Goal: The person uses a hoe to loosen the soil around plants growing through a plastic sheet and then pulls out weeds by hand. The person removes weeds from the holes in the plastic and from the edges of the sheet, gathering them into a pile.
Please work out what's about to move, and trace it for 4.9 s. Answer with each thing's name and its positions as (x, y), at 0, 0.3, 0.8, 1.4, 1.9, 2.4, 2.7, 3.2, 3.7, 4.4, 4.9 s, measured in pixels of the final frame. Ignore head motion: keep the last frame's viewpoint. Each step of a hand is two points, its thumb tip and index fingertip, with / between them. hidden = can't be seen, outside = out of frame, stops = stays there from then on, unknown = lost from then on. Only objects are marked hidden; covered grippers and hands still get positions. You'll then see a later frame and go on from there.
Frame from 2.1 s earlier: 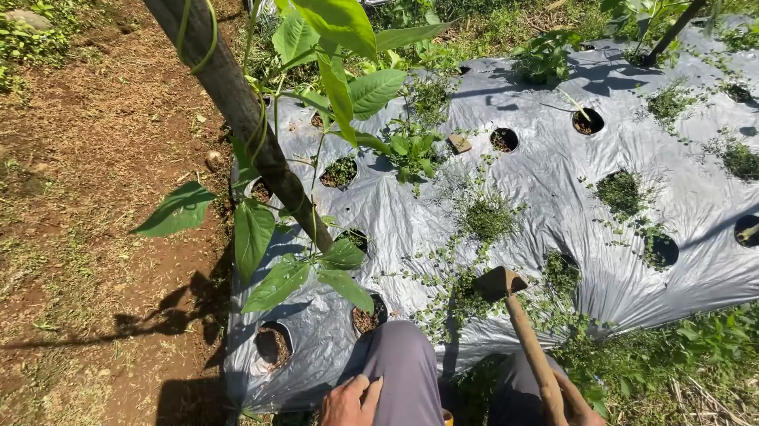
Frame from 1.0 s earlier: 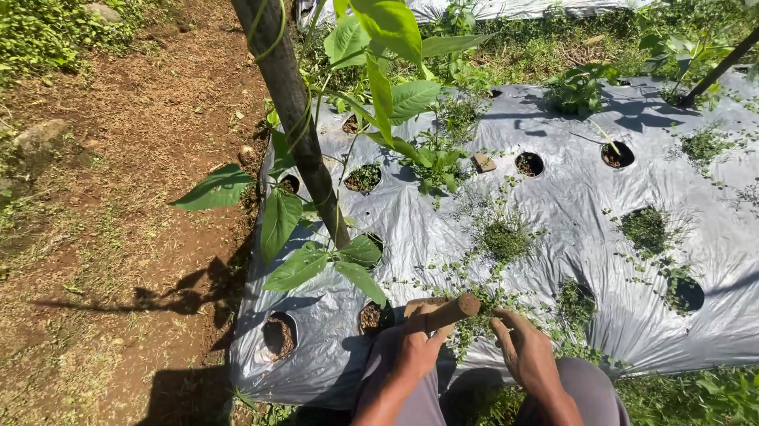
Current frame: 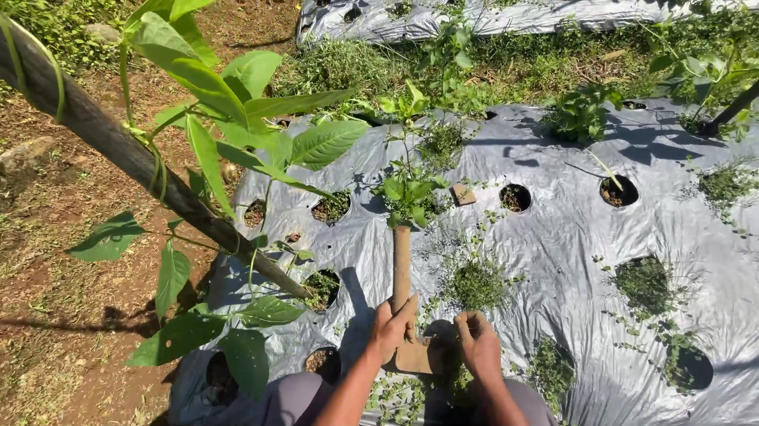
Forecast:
small wooden-handled hoe: (403, 308) (400, 300) (397, 298) (364, 320) (347, 335) (344, 336) (349, 336) (348, 337) (353, 341) (365, 343) (364, 342)
flat tan stone: (463, 194) (463, 194) (462, 194) (478, 244) (419, 344) (405, 338) (403, 318) (395, 321) (400, 309) (406, 308) (410, 324)
left hand: (419, 300)/(404, 323) (416, 290)/(403, 318) (425, 327)/(415, 307) (376, 317)/(369, 336) (361, 331)/(358, 350) (364, 328)/(350, 346) (371, 324)/(362, 356) (373, 334)/(360, 360) (377, 337)/(366, 365) (387, 336)/(382, 356) (388, 336)/(384, 352)
right hand: (459, 316)/(458, 323) (474, 244)/(475, 237) (456, 208)/(476, 195) (470, 258)/(490, 243) (423, 345)/(428, 340) (406, 347)/(419, 346) (401, 331)/(413, 327) (396, 339)/(405, 330) (409, 328)/(410, 324) (407, 336)/(415, 320) (411, 353)/(420, 331)

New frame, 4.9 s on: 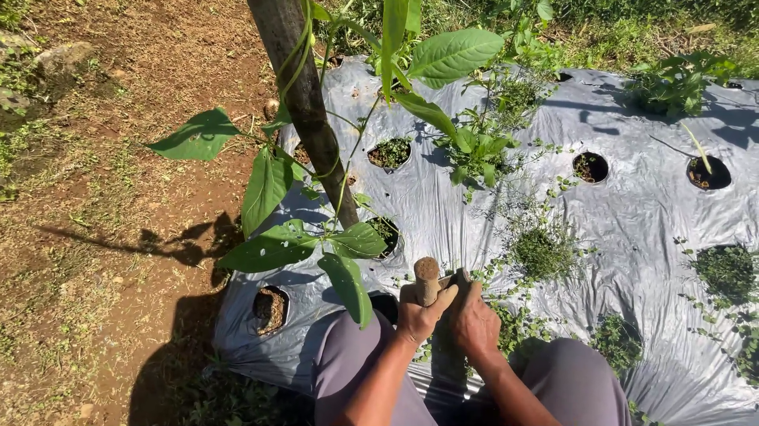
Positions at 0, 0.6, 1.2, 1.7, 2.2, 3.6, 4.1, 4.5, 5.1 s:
flat tan stone: (463, 282) (460, 281) (454, 278) (451, 273) (453, 275) (453, 283) (448, 264) (444, 273) (451, 265)
right hand: (459, 310)/(471, 289) (464, 299)/(467, 297) (458, 285)/(460, 305) (452, 301)/(456, 288) (452, 305)/(457, 289) (448, 316)/(451, 290) (448, 294)/(457, 265) (444, 299)/(451, 276) (452, 292)/(458, 278)

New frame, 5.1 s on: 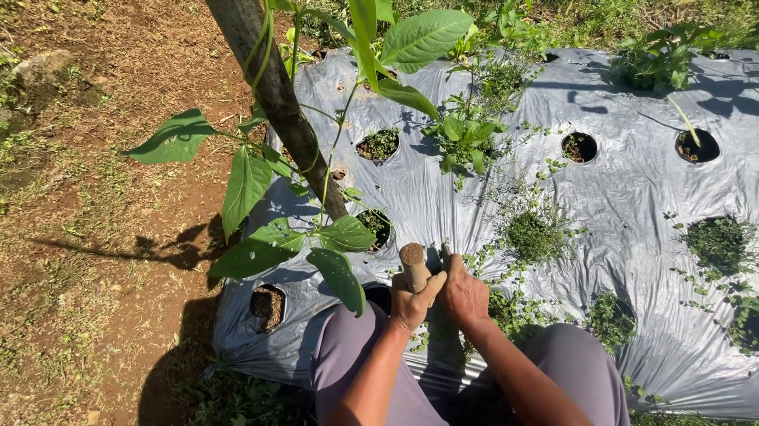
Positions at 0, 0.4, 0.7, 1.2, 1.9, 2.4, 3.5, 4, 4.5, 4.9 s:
small wooden-handled hoe: (417, 276) (418, 275) (419, 277) (417, 275) (417, 275) (416, 273) (418, 272) (424, 282) (419, 277) (434, 268)
flat tan stone: (446, 254) (452, 253) (458, 252) (454, 271) (454, 257) (448, 277) hidden (441, 262) (458, 275) (475, 288)
left hand: (445, 273)/(435, 296) (444, 273)/(432, 299) (444, 275)/(432, 299) (443, 271)/(432, 297) (446, 274)/(433, 299) (444, 271)/(434, 297) (446, 271)/(433, 296) (454, 278)/(441, 294) (442, 272)/(438, 290) (462, 271)/(442, 287)
right hand: (447, 280)/(453, 267) (449, 282)/(460, 268) (453, 276)/(465, 268) (455, 294)/(461, 285) (461, 285)/(465, 271) (452, 299)/(453, 280) (444, 301)/(449, 272) (441, 279)/(447, 278) (441, 320)/(443, 317) (474, 303)/(482, 302)

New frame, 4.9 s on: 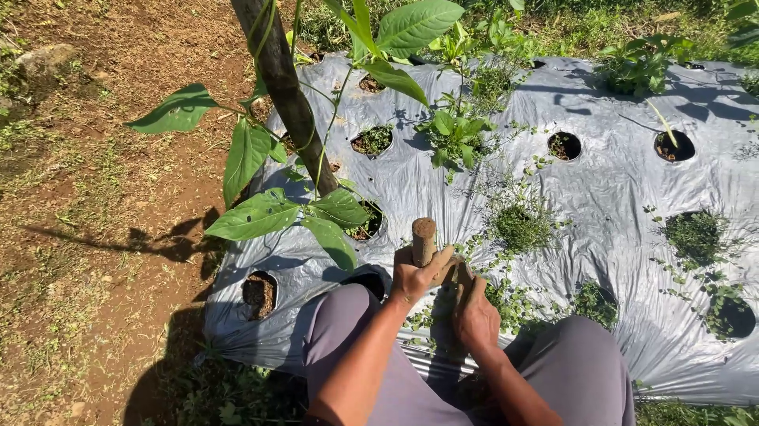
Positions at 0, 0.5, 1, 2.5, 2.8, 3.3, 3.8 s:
flat tan stone: (464, 275) (454, 262) (450, 250) (444, 250) hidden hidden hidden
left hand: (451, 253)/(432, 269) (439, 250)/(429, 274) (442, 256)/(434, 273) (438, 252)/(432, 271) (436, 249)/(430, 271) stops
right hand: (463, 288)/(471, 289) (449, 284)/(455, 282) (452, 276)/(454, 268) (441, 278)/(448, 264) (442, 288)/(447, 267) (434, 285)/(441, 264) (430, 304)/(433, 283)

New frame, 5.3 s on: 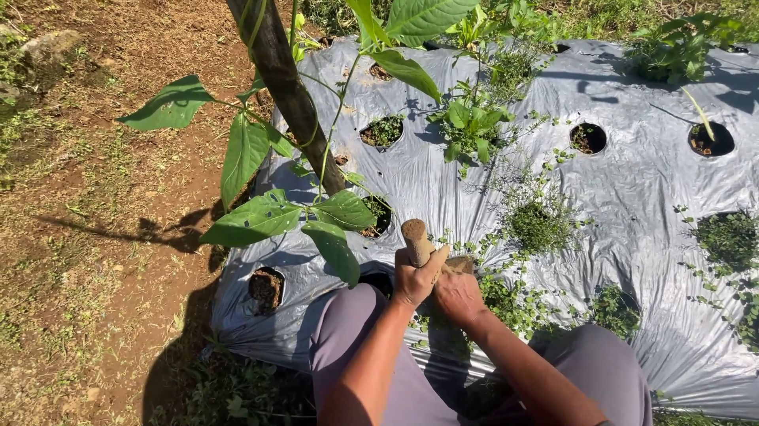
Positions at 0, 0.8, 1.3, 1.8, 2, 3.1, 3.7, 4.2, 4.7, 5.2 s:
flat tan stone: hidden hidden hidden (465, 250) (462, 259) (478, 256) (473, 264) (474, 252) (468, 253) (460, 261)
left hand: (447, 247)/(436, 272) (448, 249)/(435, 276) (448, 249)/(437, 274) (451, 252)/(441, 276) (452, 252)/(442, 276) (455, 257)/(451, 271) stops
right hand: (443, 291)/(444, 280) (446, 284)/(451, 260) (452, 291)/(454, 274) (463, 272)/(473, 270) (459, 280)/(466, 280) (474, 281)/(486, 270) (468, 280)/(480, 278) (470, 270)/(480, 268) (466, 280)/(474, 273) (456, 280)/(464, 274)

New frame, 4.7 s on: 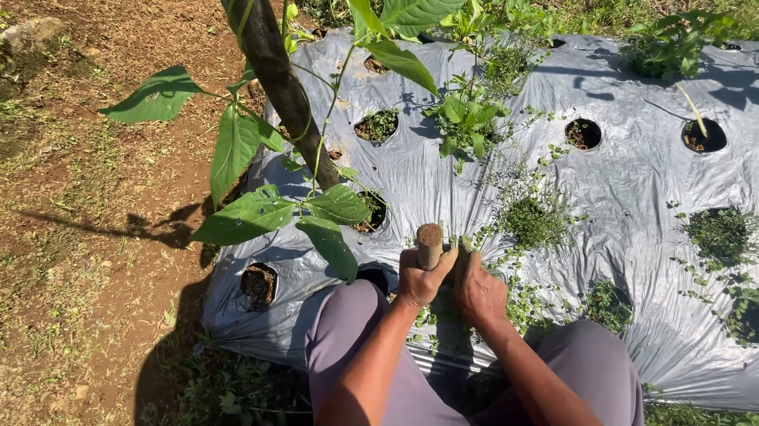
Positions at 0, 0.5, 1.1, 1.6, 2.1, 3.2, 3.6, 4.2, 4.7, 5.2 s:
small wooden-handled hoe: (429, 254) (429, 252) (428, 250) (418, 242) (420, 243) (418, 242) (415, 242) (419, 243) (424, 247) (424, 248)
flat tan stone: (464, 248) (456, 257) (457, 247) (441, 276) (447, 259) hidden hidden (445, 269) (469, 245) (465, 263)
left hand: (454, 252)/(449, 266) (451, 251)/(447, 266) (452, 248)/(443, 271) (442, 240)/(432, 267) (445, 241)/(435, 267) (442, 241)/(433, 263) (440, 239)/(429, 264) (443, 238)/(431, 265) (449, 243)/(438, 271) (450, 246)/(441, 270)
right hand: (462, 276)/(470, 269) (452, 276)/(460, 270) (456, 273)/(463, 261) (443, 294)/(448, 283) (443, 275)/(453, 264) (437, 288)/(439, 261) (436, 298)/(436, 275) (444, 285)/(451, 278) (461, 260)/(474, 259) (461, 280)/(473, 278)

